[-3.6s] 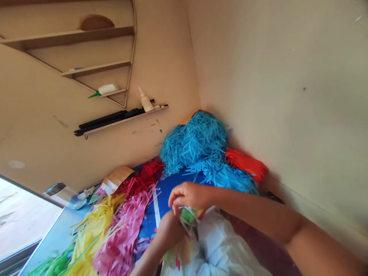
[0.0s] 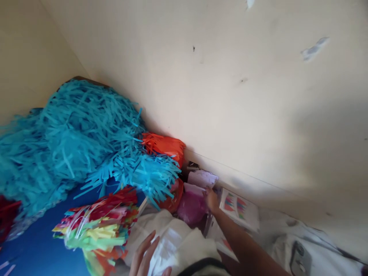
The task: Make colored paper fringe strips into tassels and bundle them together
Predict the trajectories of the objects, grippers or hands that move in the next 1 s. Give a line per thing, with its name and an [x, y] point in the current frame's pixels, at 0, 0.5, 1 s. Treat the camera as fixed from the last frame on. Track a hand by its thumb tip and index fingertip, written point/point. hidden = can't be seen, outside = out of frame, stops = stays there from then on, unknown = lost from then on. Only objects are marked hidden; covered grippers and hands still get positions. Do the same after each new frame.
right hand: [202, 188]/[204, 184] [214, 196]/[223, 202] unknown

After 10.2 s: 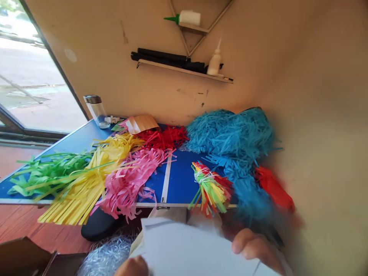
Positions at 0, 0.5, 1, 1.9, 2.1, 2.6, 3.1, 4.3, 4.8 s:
white printed card: hidden [188, 224] [179, 198] [176, 198] [176, 200] [176, 201] [162, 199] [208, 221] [209, 229]

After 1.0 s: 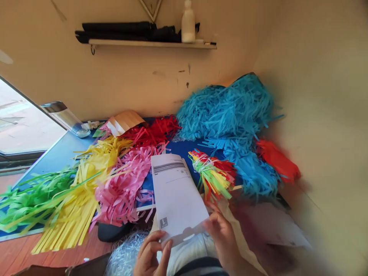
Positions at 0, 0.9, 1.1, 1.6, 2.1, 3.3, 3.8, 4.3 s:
white printed card: [177, 196] [175, 195] [176, 197] [176, 198] [159, 201] [209, 221] [212, 229] [206, 239]
left hand: [168, 241]/[166, 254] [179, 242]/[169, 245] [180, 234]/[169, 220] [186, 240]/[182, 228] [165, 255]/[162, 243] [197, 209]/[203, 200] [200, 218]/[206, 221] [193, 225]/[200, 218]
right hand: [203, 222]/[207, 228] [197, 218]/[205, 216] [197, 218]/[205, 215] [196, 217]/[206, 216] [191, 228]/[190, 229] [218, 184]/[218, 189] [225, 204]/[218, 205] [203, 218]/[198, 222]

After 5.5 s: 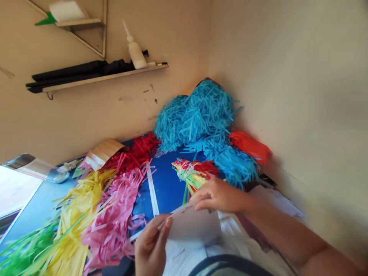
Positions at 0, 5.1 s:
white printed card: [193, 226] [201, 270]
brown paper sheet: [105, 153] [215, 215]
left hand: [169, 221]/[171, 218] outside
right hand: [192, 209]/[190, 208] [194, 189]/[189, 185]

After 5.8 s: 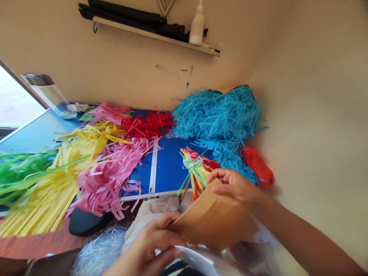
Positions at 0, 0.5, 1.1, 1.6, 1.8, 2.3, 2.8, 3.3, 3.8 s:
white printed card: [210, 261] [216, 252] [201, 258] [211, 242] [208, 223] [200, 205] [201, 202] [201, 201] [196, 216]
brown paper sheet: [212, 219] [202, 223] [189, 219] [183, 211] [201, 187] [194, 178] [195, 178] [197, 178] [202, 187]
left hand: [181, 251]/[189, 251] [181, 242]/[187, 235] [181, 250]/[190, 252] [179, 232]/[184, 244] [175, 219]/[178, 228] [172, 215]/[173, 212] [176, 215]/[177, 212] [177, 217]/[178, 213] [176, 223]/[177, 222]
right hand: [211, 190]/[210, 183] [194, 212]/[190, 208] [194, 211]/[185, 216] [194, 217]/[190, 218] [221, 169]/[220, 174] [180, 215]/[183, 219] [184, 209]/[187, 213] [185, 208]/[187, 213] [216, 196]/[225, 207]

